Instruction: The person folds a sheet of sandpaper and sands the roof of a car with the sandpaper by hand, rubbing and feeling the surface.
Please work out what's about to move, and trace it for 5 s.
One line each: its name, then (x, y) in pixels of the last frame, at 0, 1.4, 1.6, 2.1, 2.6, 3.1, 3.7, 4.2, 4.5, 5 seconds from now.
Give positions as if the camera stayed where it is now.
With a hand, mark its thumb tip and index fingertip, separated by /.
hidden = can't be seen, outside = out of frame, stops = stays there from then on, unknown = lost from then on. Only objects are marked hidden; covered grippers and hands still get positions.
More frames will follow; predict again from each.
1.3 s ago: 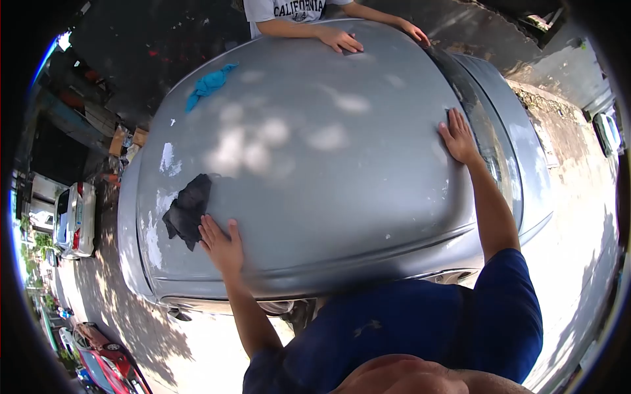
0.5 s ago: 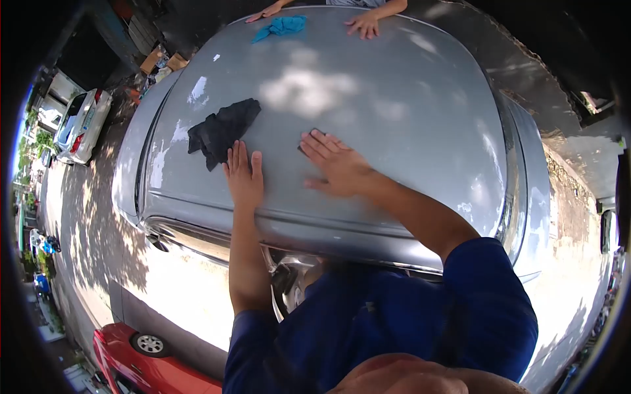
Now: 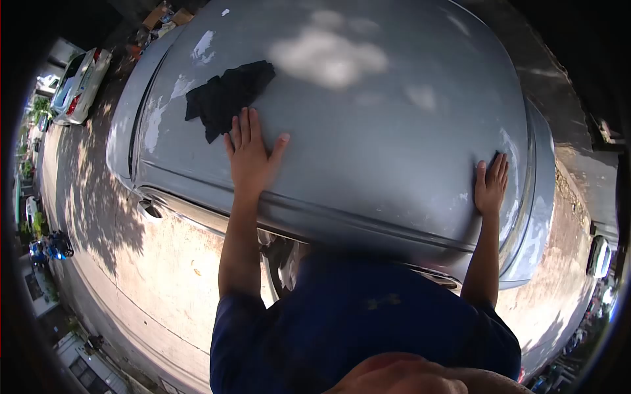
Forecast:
small dark sandpaper sheet: (498, 164) (301, 110) (308, 106) (313, 104) (315, 102) (312, 102) (309, 103) (470, 112) (504, 190) (507, 188)
left hand: (288, 137)/(252, 111) (257, 138)/(223, 126) (254, 145)/(218, 138) stops
right hand: (483, 164)/(505, 157) (296, 148)/(292, 106) (299, 146)/(300, 106) (301, 143)/(301, 103) (301, 143)/(300, 104) (300, 143)/(298, 103) (301, 144)/(299, 103) (446, 122)/(464, 102) (486, 189)/(508, 178) (489, 184)/(511, 178)

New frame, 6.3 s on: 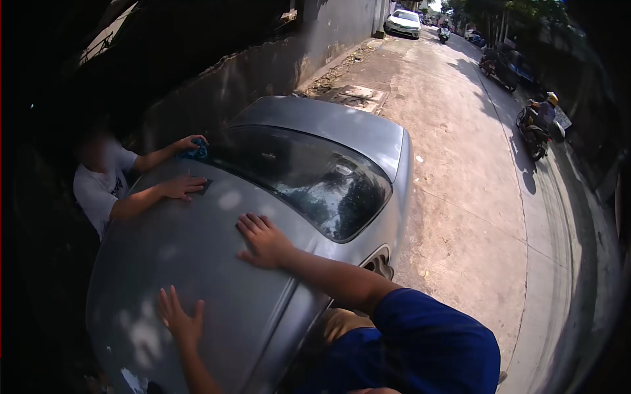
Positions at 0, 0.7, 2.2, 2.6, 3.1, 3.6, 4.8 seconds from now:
small dark sandpaper sheet: (251, 226) (245, 226) (218, 191) (216, 230) (149, 308) (130, 351) (176, 389)
black cloth: (156, 389) (156, 389) (156, 389) (156, 389) (156, 389) (156, 389) outside
left hand: (203, 306)/(175, 289) (205, 282)/(180, 255) (194, 387)/(172, 388) outside outside outside outside
right hand: (241, 255)/(243, 223) (237, 253)/(239, 219) (206, 213)/(214, 184) (220, 255)/(212, 222) (163, 322)/(142, 305) (152, 374)/(130, 356) outside/(176, 390)

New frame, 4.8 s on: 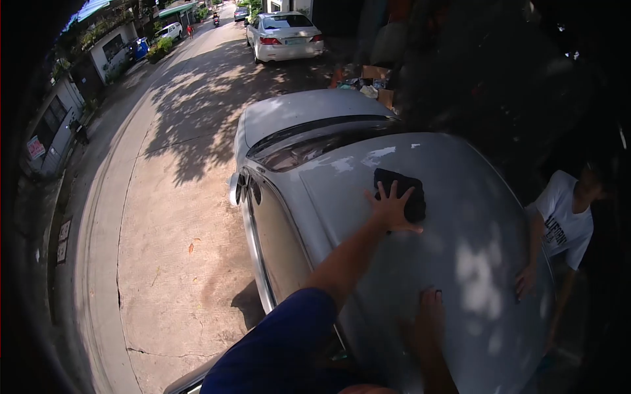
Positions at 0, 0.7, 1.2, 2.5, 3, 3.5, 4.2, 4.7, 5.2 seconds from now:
small dark sandpaper sheet: (431, 298) (412, 207) (387, 180) (348, 156) (321, 158) (410, 221) (449, 329) (447, 328) outside
black cloth: (400, 195) (467, 270) stops
left hand: (419, 226)/(408, 187) (457, 273)/(470, 250) (307, 179)/(302, 172) (296, 182)/(285, 177) (294, 181)/(285, 173) (307, 177)/(287, 171) (466, 223)/(479, 265) (423, 284)/(431, 263) (355, 210)/(337, 188)
right hand: (400, 318)/(428, 292) (389, 220)/(408, 200) (366, 190)/(383, 174) (332, 164)/(347, 153) (305, 166)/(317, 155) (385, 237)/(403, 215) (429, 333)/(448, 319) (418, 341)/(443, 320) outside

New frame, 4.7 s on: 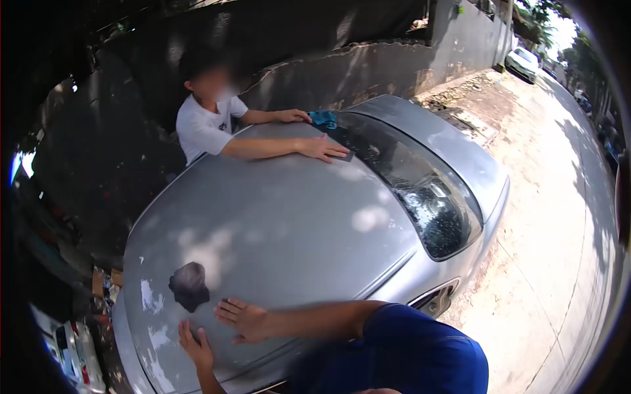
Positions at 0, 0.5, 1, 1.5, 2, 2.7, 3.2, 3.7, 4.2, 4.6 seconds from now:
small dark sandpaper sheet: (227, 311) (391, 219) (244, 343) (169, 390) (244, 341) (149, 360) (144, 357) (148, 374) (150, 380) (164, 383)
left hand: (201, 330)/(186, 322) (175, 365)/(166, 375) (172, 388)/(170, 389) outside outside outside stops
right hand: (236, 342)/(219, 317) (378, 245)/(385, 213) (273, 366)/(244, 351) outside/(168, 392) (266, 365)/(251, 347) (159, 371)/(150, 362) (153, 371)/(146, 362) (157, 384)/(151, 379) (161, 386)/(152, 380) (172, 388)/(161, 380)

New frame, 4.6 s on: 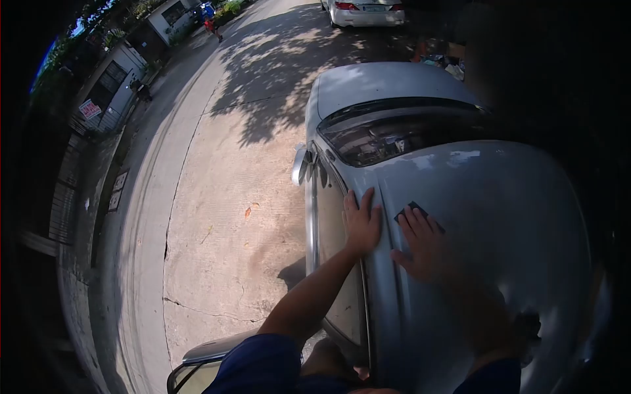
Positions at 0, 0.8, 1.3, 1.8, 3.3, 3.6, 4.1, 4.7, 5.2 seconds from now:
small dark sandpaper sheet: (416, 219) (498, 172) (492, 215) (422, 298) (511, 318) (471, 306) (483, 277) (487, 277) (488, 279)
silver car door: (212, 361) (212, 361) (212, 361) (212, 361) (212, 361) (212, 361) (212, 361) (239, 385) (282, 392)
left hand: (378, 207)/(368, 189) (378, 207)/(371, 188) (377, 206)/(369, 188) (397, 206)/(388, 187) (407, 224)/(399, 200) (416, 333)/(420, 298) (266, 369)/(262, 346) (238, 388)/(232, 379) outside/(252, 387)
right hand: (409, 239)/(419, 209) (476, 165)/(493, 161) (462, 229)/(481, 209) (423, 298)/(448, 259) (490, 324)/(512, 306) (449, 324)/(471, 299) (472, 281)/(488, 261) (467, 283)/(488, 263) (466, 287)/(489, 266)

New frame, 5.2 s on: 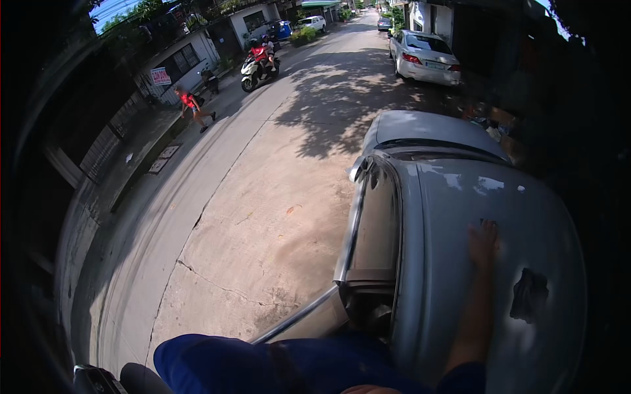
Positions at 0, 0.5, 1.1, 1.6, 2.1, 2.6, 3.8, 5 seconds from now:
small dark sandpaper sheet: (486, 228) (456, 249) (437, 245) (433, 238) (473, 220) hidden (548, 286) (547, 276)
silver car door: (301, 321) (348, 304) (298, 288) (304, 285) (413, 271) hidden hidden hidden
left hand: (270, 330)/(263, 324) (324, 312)/(321, 295) (350, 331)/(352, 320) (356, 328)/(359, 319) (365, 312)/(364, 293) (507, 297)/(527, 271) (489, 242)/(496, 225) (446, 236)/(443, 215)
right hand: (470, 228)/(487, 221) (431, 263)/(451, 245) (424, 264)/(437, 240) (415, 261)/(429, 236) (455, 229)/(469, 216) (475, 281)/(487, 270) (519, 272)/(536, 269) (522, 258)/(536, 262)

